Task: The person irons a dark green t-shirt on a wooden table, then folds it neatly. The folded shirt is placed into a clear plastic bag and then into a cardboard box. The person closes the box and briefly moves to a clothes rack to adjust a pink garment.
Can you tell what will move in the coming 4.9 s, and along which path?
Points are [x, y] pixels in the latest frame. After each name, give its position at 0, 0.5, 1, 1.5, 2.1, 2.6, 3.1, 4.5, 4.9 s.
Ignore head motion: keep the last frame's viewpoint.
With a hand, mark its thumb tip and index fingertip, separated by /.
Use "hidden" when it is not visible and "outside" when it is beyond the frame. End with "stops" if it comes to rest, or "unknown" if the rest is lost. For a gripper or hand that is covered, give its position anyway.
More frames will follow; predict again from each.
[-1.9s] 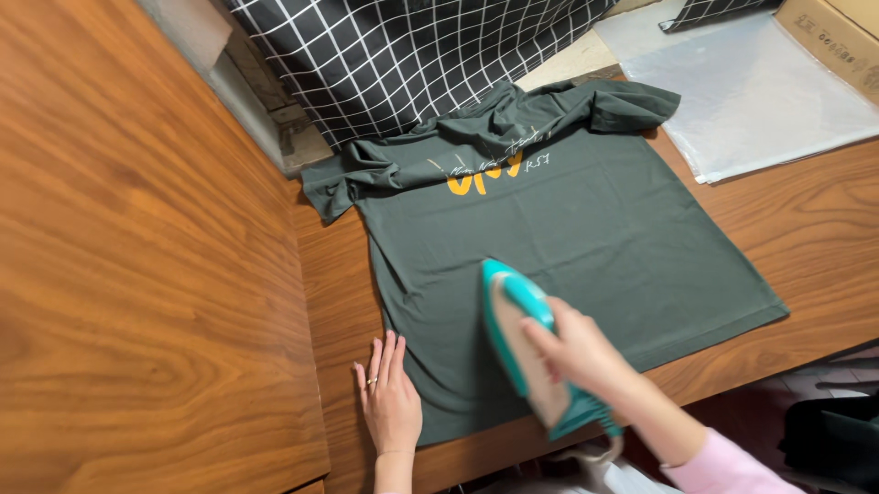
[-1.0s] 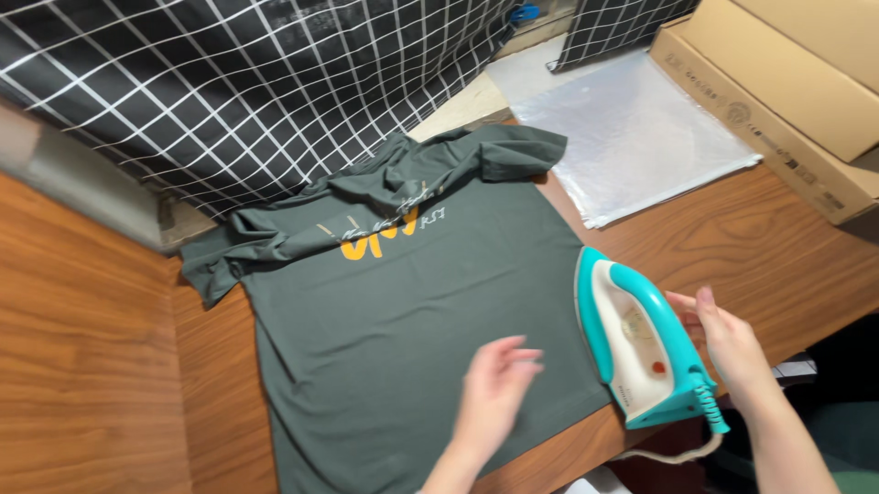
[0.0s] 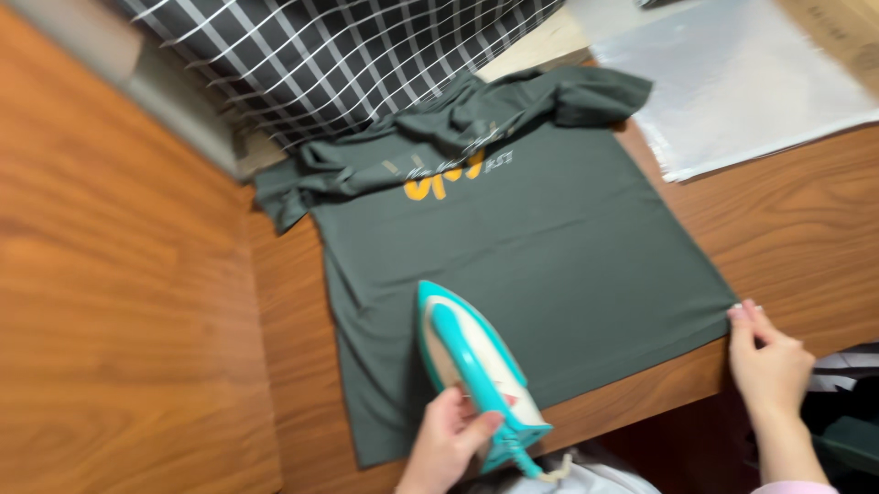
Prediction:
teal and white iron: [477, 373] [352, 419] [571, 297] outside outside outside hidden hidden hidden
dark green t-shirt: [494, 254] [494, 254] [494, 254] [494, 254] [496, 240] [457, 282] [461, 311] outside outside
left hand: [499, 417]/[496, 394] [354, 458]/[365, 425] [632, 357]/[626, 334] [792, 215]/[780, 209] [569, 218]/[573, 188] [489, 333]/[495, 310] [435, 453]/[432, 419] outside outside
right hand: [737, 311]/[741, 310] [728, 308]/[732, 302] [638, 277]/[589, 290] outside outside [864, 256]/outside [575, 231]/[585, 218] [549, 429]/[535, 438] [612, 452]/[588, 460]

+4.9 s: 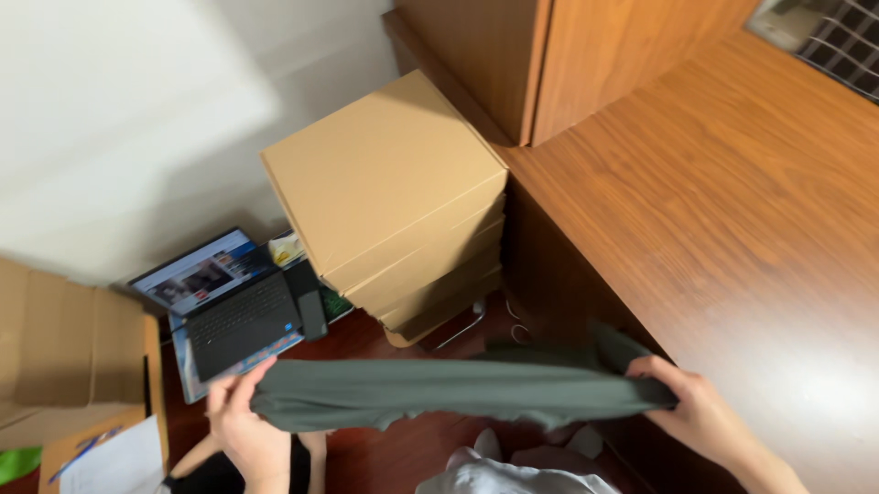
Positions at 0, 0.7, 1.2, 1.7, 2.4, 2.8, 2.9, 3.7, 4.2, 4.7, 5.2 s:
dark green t-shirt: [467, 391] [766, 284] [830, 238] [829, 248] [713, 291] [759, 264] [760, 262] [767, 270] [758, 287] [842, 261] [833, 264]
left hand: [272, 391]/[266, 357] outside outside [792, 74]/[736, 76] [672, 99]/[650, 91] [648, 84]/[631, 88] [649, 77]/[632, 87] [633, 90]/[622, 96] [680, 70]/[666, 80] [841, 160]/[837, 156] [780, 137]/[794, 101]

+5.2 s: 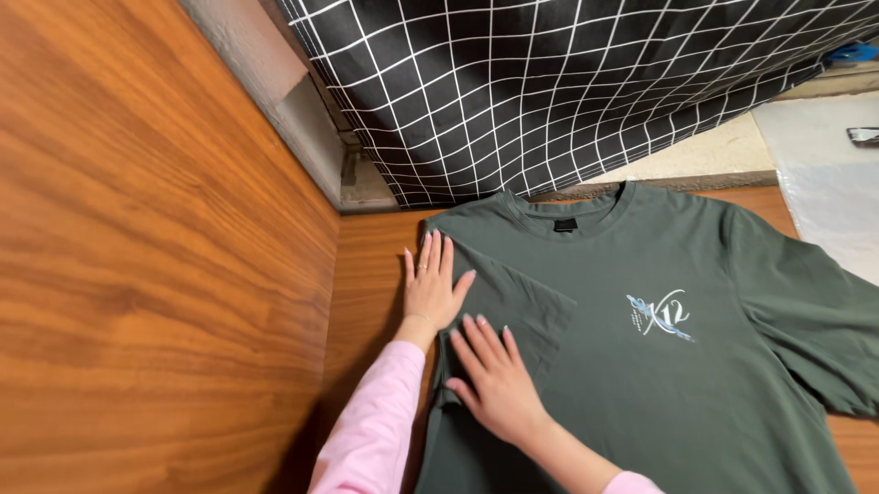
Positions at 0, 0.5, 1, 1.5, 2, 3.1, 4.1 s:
dark green t-shirt: [618, 364] [607, 370] [605, 385] [603, 388] [593, 383] [588, 379] [592, 369]
left hand: [471, 274]/[447, 239] [459, 261]/[436, 229] [537, 333]/[521, 289] [584, 334]/[578, 309] [645, 268]/[649, 287] [629, 318]/[596, 314] [660, 357]/[630, 352]
right hand: [449, 382]/[454, 335] [536, 356]/[543, 314] outside [858, 360]/[872, 360] [693, 386]/[694, 337] [721, 352]/[732, 306] [788, 414]/[778, 372]

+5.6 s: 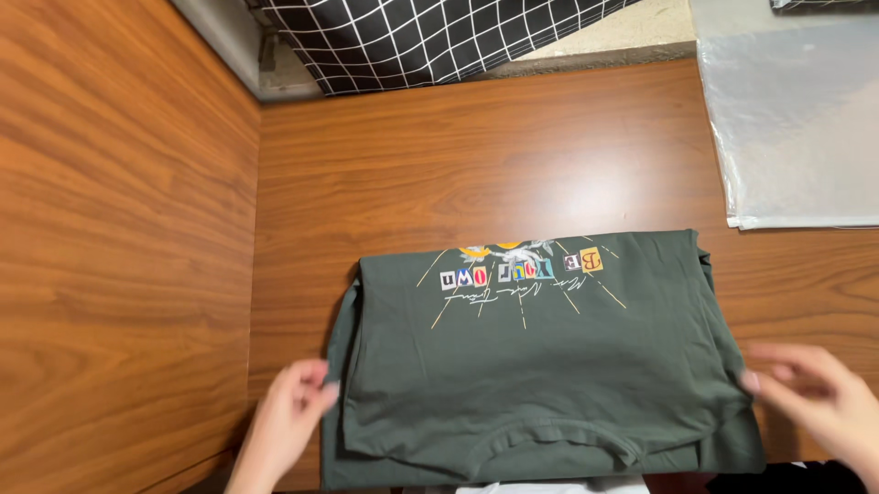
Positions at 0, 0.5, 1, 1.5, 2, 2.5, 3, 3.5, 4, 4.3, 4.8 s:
dark green t-shirt: [536, 360] [534, 345] [527, 348] [524, 352] [524, 352] [524, 352] [526, 354] [520, 307] [522, 375] [518, 334] [517, 291]
left hand: [333, 391]/[326, 371] [360, 237]/[337, 268] [365, 362]/[358, 354] [485, 291]/[464, 253] [376, 279]/[353, 244] [438, 386]/[408, 344] [366, 287]/[329, 275] [318, 202]/[300, 198] [333, 440]/[349, 411] [310, 272]/[312, 244] [299, 303]/[302, 272]
right hand: [751, 382]/[753, 352] [665, 224]/[668, 231] [674, 331]/[694, 316] [573, 268]/[582, 231] [649, 249]/[660, 213] [620, 356]/[635, 314] [646, 252]/[692, 231] [702, 149]/[717, 124] [710, 394]/[697, 371] [697, 205]/[717, 191] [744, 201]/[758, 180]

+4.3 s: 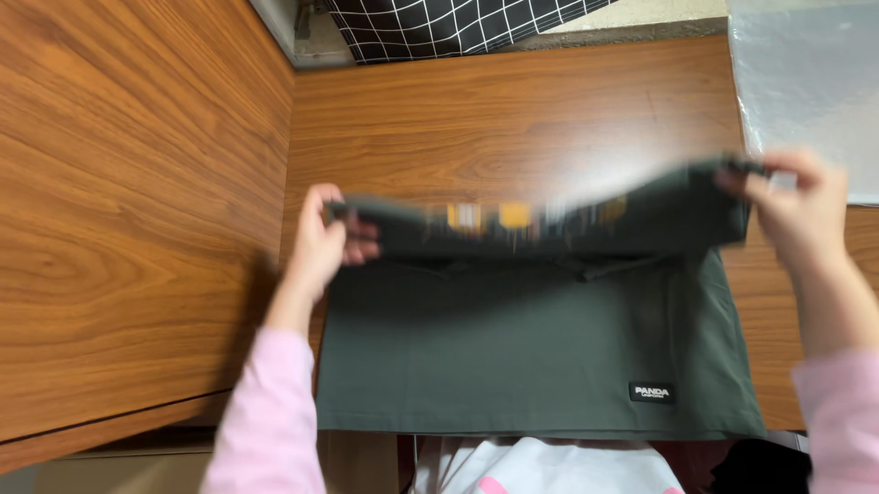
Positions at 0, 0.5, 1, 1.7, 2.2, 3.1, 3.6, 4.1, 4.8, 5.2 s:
dark green t-shirt: [536, 295] [537, 250] [541, 284] [537, 278] [538, 281] [538, 281] [532, 268] [526, 216] [518, 223] [543, 292]
left hand: [339, 228]/[342, 200] [328, 253]/[333, 222] [371, 332]/[377, 320] [389, 340]/[360, 312] [415, 300]/[392, 274] [533, 324]/[518, 274] [417, 342]/[398, 305] [508, 429]/[497, 357] [474, 376]/[481, 346] [426, 409]/[424, 403]
right hand: [722, 176]/[743, 163] [770, 172]/[786, 149] [729, 336]/[737, 277] [709, 316]/[745, 268] [687, 267]/[700, 246] [532, 306]/[531, 269] [636, 299]/[643, 257] [586, 176]/[580, 147] [531, 366]/[501, 343] [598, 429]/[609, 447]

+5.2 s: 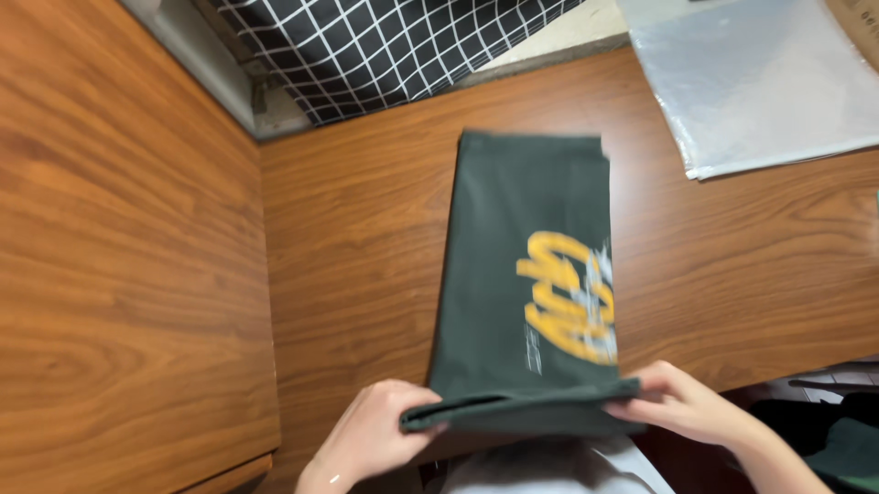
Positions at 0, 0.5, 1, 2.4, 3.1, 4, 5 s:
dark green t-shirt: [529, 288] [543, 288] [540, 277] [501, 289] [447, 264] [436, 239] [436, 239]
clear plastic bag: [755, 85] [755, 85] [755, 85] [755, 85] [755, 85] [715, 122] [578, 197]
left hand: [443, 425]/[441, 419] [495, 245]/[464, 243] [463, 251]/[442, 239] [463, 285]/[414, 260] [400, 240]/[371, 198] [509, 254]/[502, 224] [708, 303]/[719, 294]
right hand: [610, 409]/[624, 424] [603, 242]/[607, 237] [603, 241]/[627, 209] [484, 257]/[480, 216] [703, 184]/[714, 161] [632, 221]/[624, 210] [750, 310]/[754, 298]

